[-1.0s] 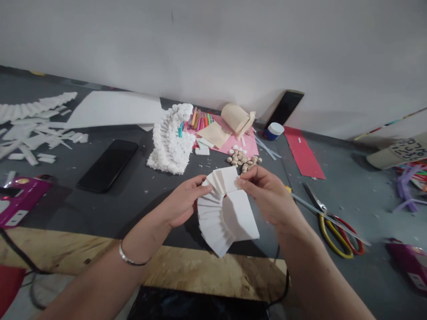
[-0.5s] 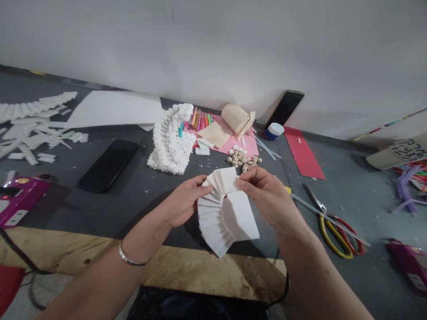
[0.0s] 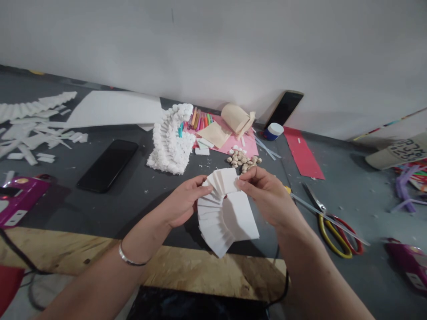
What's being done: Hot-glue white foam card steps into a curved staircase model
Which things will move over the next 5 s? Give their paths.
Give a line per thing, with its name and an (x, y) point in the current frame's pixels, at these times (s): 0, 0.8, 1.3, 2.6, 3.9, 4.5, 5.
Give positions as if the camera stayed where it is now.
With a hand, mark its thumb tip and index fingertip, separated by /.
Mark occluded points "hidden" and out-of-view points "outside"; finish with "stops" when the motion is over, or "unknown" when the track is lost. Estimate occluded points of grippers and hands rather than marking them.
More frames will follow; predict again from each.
right hand: (237, 181)/(242, 181) (237, 181)/(243, 182) (237, 182)/(242, 182) (229, 183)/(231, 171) (230, 184)/(230, 169) (231, 176)/(228, 170) (229, 179)/(228, 170)

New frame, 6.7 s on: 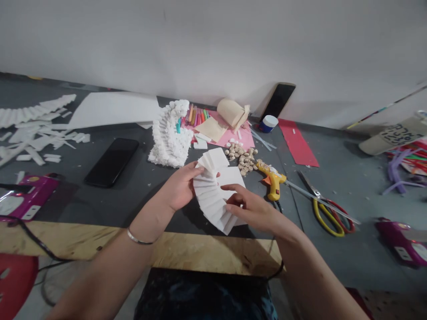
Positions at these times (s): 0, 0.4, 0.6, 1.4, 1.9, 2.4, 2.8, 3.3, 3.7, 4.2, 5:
white foam card curved staircase model: (216, 192) (216, 192) (216, 193) (217, 197) (217, 197) (217, 198) (218, 198) (218, 198) (220, 200) stops
left hand: (208, 167)/(214, 163) (208, 167)/(215, 164) (208, 169)/(215, 165) (211, 171)/(212, 170) (212, 171)/(215, 171) (212, 172)/(213, 171) (212, 172)/(213, 172) (212, 172)/(214, 172) (214, 174)/(216, 171) (214, 173)/(219, 172) (211, 169)/(218, 173)
right hand: (227, 206)/(222, 190) (224, 203)/(219, 186) (222, 199)/(219, 182) (217, 191)/(217, 182) (216, 188)/(216, 182) (217, 183)/(218, 178) (218, 182)/(219, 178) (219, 180)/(218, 175) (247, 165)/(236, 163) (259, 176)/(265, 186) (227, 158)/(224, 161)

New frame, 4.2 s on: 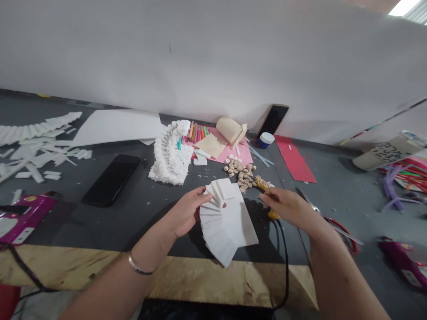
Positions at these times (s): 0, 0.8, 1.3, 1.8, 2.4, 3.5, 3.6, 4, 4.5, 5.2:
yellow hot glue gun: (268, 194) (268, 194) (268, 194) (268, 194) (274, 193) (313, 204) (294, 204) (273, 200) (274, 202) (282, 214)
small white foam card step: (200, 161) (200, 161) (196, 160) (232, 165) (242, 217) stops
right hand: (260, 195)/(267, 205) (228, 175)/(225, 178) (201, 164)/(202, 160) (236, 168)/(235, 175) (277, 204)/(285, 208) (299, 210)/(283, 211) (282, 209)/(271, 215) (259, 205)/(260, 215) (260, 207)/(269, 220) (265, 221)/(262, 224)

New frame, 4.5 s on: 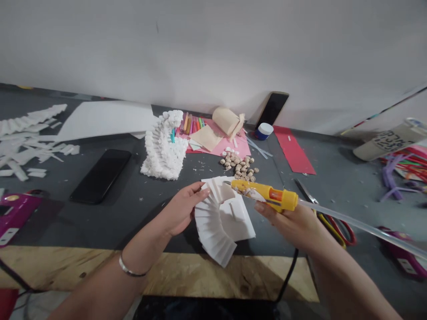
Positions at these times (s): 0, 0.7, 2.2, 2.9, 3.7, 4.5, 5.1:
yellow hot glue gun: (270, 196) (278, 209) (274, 199) stops
small white foam card step: (237, 211) (237, 211) (241, 204) (239, 190) (246, 176) (236, 178) (226, 184)
right hand: (256, 202)/(264, 214) (261, 216)/(258, 218) (242, 205)/(246, 204) (249, 189)/(244, 186) (256, 173)/(256, 171) (242, 185)/(244, 193) (233, 188)/(242, 198)

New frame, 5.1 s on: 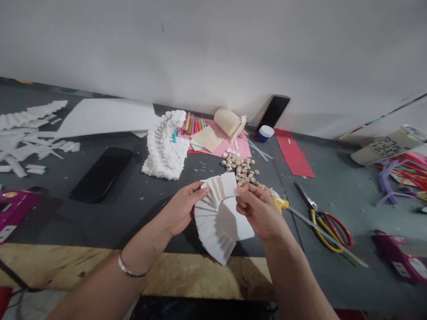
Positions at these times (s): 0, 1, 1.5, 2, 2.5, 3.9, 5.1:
small white foam card step: (196, 145) (196, 145) (196, 145) (196, 145) (196, 145) (196, 145) (202, 132)
right hand: (235, 189)/(243, 199) (235, 189)/(244, 200) (235, 189)/(244, 199) (235, 190)/(244, 200) (234, 190)/(243, 200) (245, 197)/(230, 189) (209, 131)/(207, 131)

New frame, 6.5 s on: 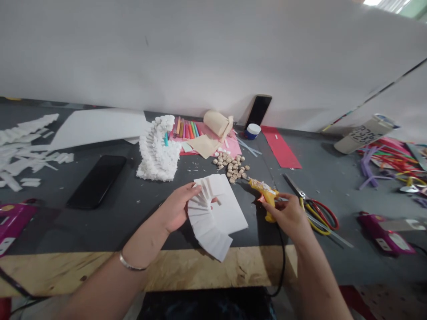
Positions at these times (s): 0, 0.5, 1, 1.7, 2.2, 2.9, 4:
yellow hot glue gun: (267, 196) (282, 206) (268, 188) (249, 183) (251, 186) (255, 193) hidden
small white foam card step: (221, 200) (221, 200) (221, 200) (221, 200) (221, 200) (221, 200) (224, 183)
right hand: (262, 200)/(277, 195) (278, 211)/(273, 214) (254, 199)/(251, 204) (241, 192)/(246, 204) (242, 196)/(253, 210) (246, 202)/(265, 221) (236, 189)/(238, 192)

